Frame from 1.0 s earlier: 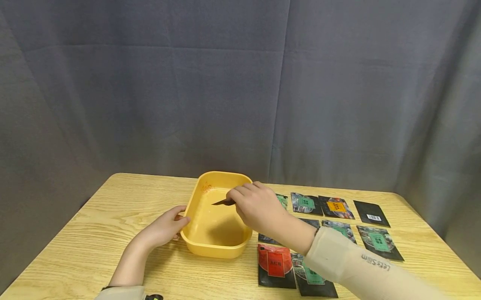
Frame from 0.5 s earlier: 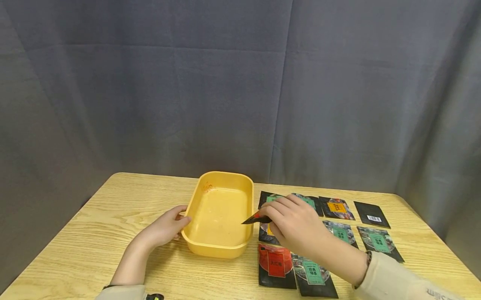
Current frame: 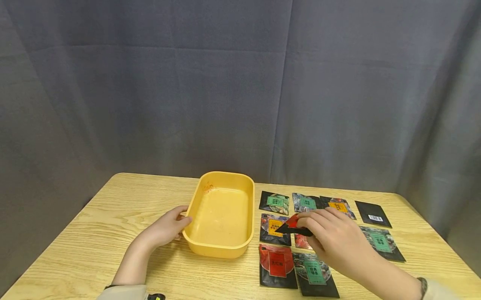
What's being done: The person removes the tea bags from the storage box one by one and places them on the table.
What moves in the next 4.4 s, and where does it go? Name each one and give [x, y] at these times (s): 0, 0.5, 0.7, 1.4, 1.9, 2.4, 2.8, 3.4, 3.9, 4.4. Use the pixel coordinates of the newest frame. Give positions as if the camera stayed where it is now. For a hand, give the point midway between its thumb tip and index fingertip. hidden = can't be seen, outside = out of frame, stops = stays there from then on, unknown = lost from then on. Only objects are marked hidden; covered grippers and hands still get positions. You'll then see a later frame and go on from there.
red and black tea bag packet: [294, 225] [326, 225] [332, 228] [345, 244] [352, 254] [353, 264] [351, 269] [351, 274] stops
right hand: [299, 223] [332, 224] [336, 227] [346, 242] [353, 253] [353, 261] [346, 272] [345, 284] [343, 278] [338, 272]

